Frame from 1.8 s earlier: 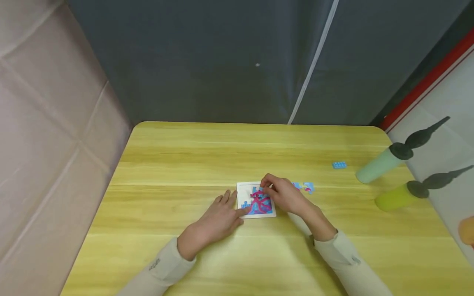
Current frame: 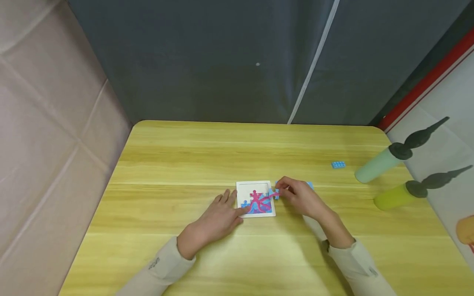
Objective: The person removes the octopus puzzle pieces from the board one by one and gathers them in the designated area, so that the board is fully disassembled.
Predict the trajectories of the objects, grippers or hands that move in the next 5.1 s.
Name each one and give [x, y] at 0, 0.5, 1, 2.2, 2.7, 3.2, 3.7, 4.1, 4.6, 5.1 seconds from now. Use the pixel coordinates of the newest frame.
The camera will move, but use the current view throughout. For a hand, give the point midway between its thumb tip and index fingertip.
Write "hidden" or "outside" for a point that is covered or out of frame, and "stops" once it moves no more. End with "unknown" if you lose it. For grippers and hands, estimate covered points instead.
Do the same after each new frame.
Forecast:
blue puzzle piece with pink tentacle: [273, 194] [277, 195] [280, 197] [282, 200] stops
right hand: [278, 192] [282, 194] [285, 196] [286, 199] [284, 197] [271, 196] [259, 198] [258, 198] [259, 196] [267, 193]

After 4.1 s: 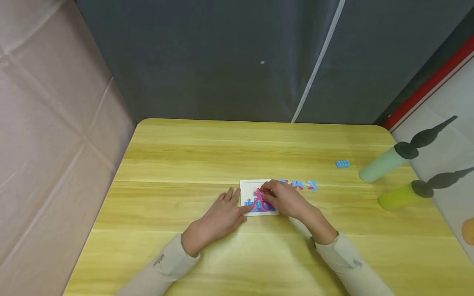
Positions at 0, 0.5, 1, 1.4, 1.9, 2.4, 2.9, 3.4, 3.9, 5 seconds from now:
mostly pink puzzle piece: [259, 195] [259, 194] [267, 192] [271, 193] [275, 193] [279, 193] [282, 193] [284, 195] [286, 194] [291, 196]
right hand: [262, 196] [262, 194] [271, 192] [276, 191] [279, 192] [282, 192] [285, 192] [288, 194] [290, 193] [297, 195]

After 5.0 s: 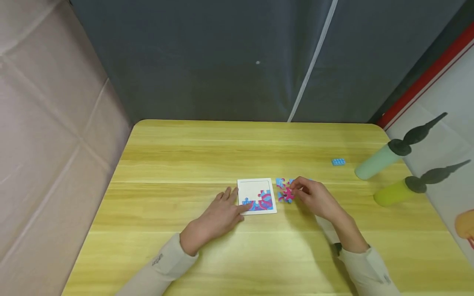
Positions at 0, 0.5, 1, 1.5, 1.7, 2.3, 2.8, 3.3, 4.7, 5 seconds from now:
mostly pink puzzle piece: [288, 194] [291, 195] [294, 195] [297, 194] [297, 195] [298, 197] [298, 197] [297, 198] hidden hidden
right hand: [294, 193] [296, 193] [300, 193] [303, 194] [303, 194] [302, 195] [301, 195] [295, 195] [270, 193] [270, 194]

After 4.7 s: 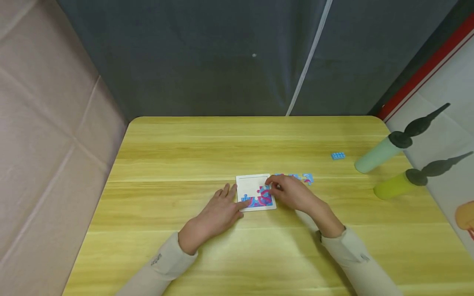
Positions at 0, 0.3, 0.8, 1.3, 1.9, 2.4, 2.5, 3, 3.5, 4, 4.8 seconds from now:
blue puzzle piece with pink curl: [265, 192] [265, 192] [265, 191] [265, 191] [266, 192] [268, 190] [269, 190] [274, 191] [278, 190] [283, 190] [287, 190]
right hand: [269, 190] [269, 191] [268, 191] [270, 189] [271, 189] [273, 187] [274, 187] [278, 188] [282, 188] [286, 187] [292, 188]

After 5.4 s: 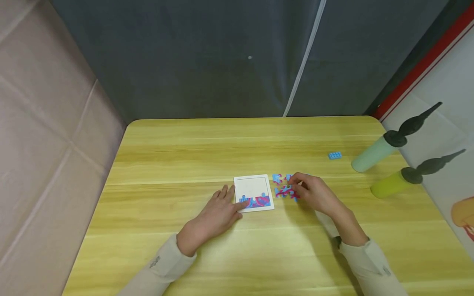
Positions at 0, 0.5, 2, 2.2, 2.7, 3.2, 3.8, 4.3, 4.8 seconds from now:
blue puzzle piece with pink curl: [287, 191] [290, 190] [302, 190] [303, 190] [308, 190] stops
right hand: [291, 188] [295, 188] [307, 186] [308, 187] [313, 187] [313, 188] [313, 190] [312, 190] [303, 191]

